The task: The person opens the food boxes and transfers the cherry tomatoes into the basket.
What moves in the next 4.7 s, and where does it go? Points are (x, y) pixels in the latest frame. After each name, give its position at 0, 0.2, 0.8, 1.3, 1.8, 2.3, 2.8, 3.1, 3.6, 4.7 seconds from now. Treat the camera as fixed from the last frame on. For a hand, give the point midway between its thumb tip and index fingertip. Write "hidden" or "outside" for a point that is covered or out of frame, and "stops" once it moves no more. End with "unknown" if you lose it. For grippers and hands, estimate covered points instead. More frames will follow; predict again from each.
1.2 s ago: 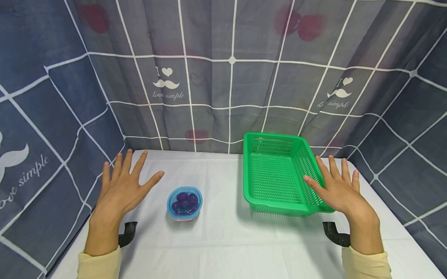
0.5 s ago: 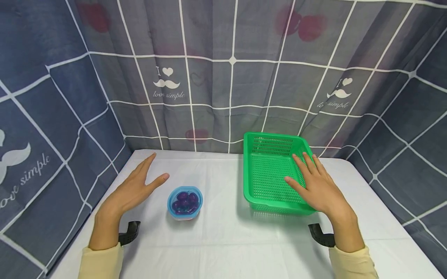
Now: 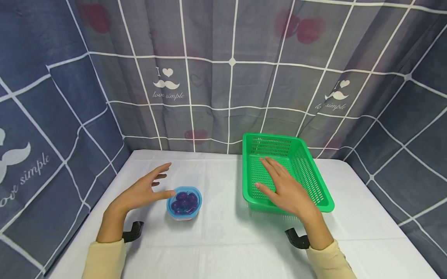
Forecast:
left hand: (168, 179) (173, 183) (183, 189) (180, 200) (175, 204) (180, 208) stops
right hand: (257, 173) (244, 178) (213, 196) (197, 207) (187, 217) stops

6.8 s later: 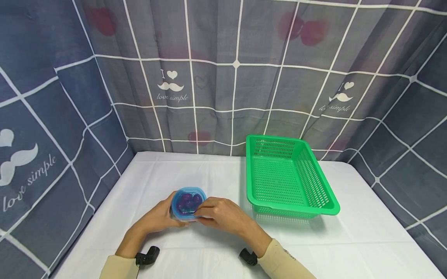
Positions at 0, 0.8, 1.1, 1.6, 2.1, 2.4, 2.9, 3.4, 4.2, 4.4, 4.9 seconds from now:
blue plastic lid: (189, 203) (190, 201) (193, 200) (200, 199) (212, 208) (220, 215) (224, 224) (223, 230) stops
right hand: (194, 222) (195, 217) (198, 210) (207, 207) (217, 218) (224, 229) (226, 239) (224, 253) (221, 237) (221, 231) (214, 214)

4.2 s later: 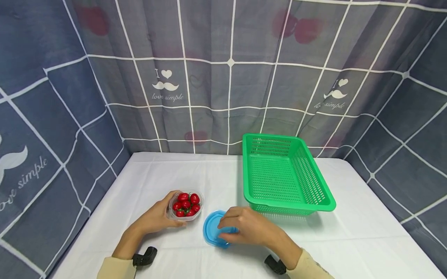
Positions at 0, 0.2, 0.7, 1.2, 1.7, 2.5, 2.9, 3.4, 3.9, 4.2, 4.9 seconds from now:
small red cherry tomato: (186, 205) (186, 205) (186, 205) (186, 205) (186, 205) (185, 204) (187, 204) (187, 204) (189, 198) (192, 191) (209, 176)
right hand: (218, 237) (218, 230) (210, 213) (204, 197) (192, 195) (182, 207) (180, 207) (182, 206) (183, 200) (188, 194) (206, 177)

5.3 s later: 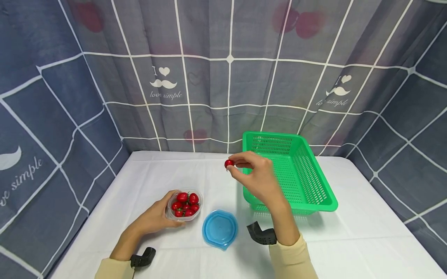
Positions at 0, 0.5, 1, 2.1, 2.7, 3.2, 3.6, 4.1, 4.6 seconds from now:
small red cherry tomato: (229, 164) (254, 156) (266, 158) (263, 185) hidden hidden hidden hidden hidden
right hand: (226, 166) (253, 156) (265, 158) (266, 161) (250, 157) (224, 167) (210, 173) (190, 187) (182, 199)

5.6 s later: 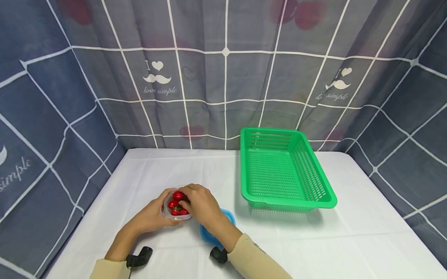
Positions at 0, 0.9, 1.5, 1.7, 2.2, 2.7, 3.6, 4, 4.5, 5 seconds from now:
large red cherry tomato: (179, 196) (178, 196) (177, 195) (176, 194) (178, 186) (180, 180) (211, 160) (228, 152) (259, 143) (270, 146)
right hand: (176, 200) (176, 199) (175, 199) (174, 197) (176, 189) (178, 183) (211, 164) (228, 155) (260, 146) (270, 146)

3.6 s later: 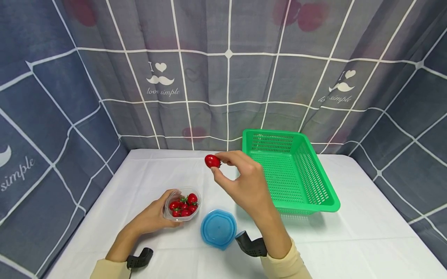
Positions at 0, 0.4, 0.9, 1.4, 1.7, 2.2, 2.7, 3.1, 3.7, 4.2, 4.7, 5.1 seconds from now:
large red cherry tomato: (212, 161) (230, 154) (261, 145) (272, 147) (272, 150) (272, 150) (272, 186) stops
right hand: (212, 165) (230, 157) (262, 148) (272, 148) (273, 150) (273, 150) (269, 150) (257, 151) (236, 155) (218, 163) (194, 179) (180, 193)

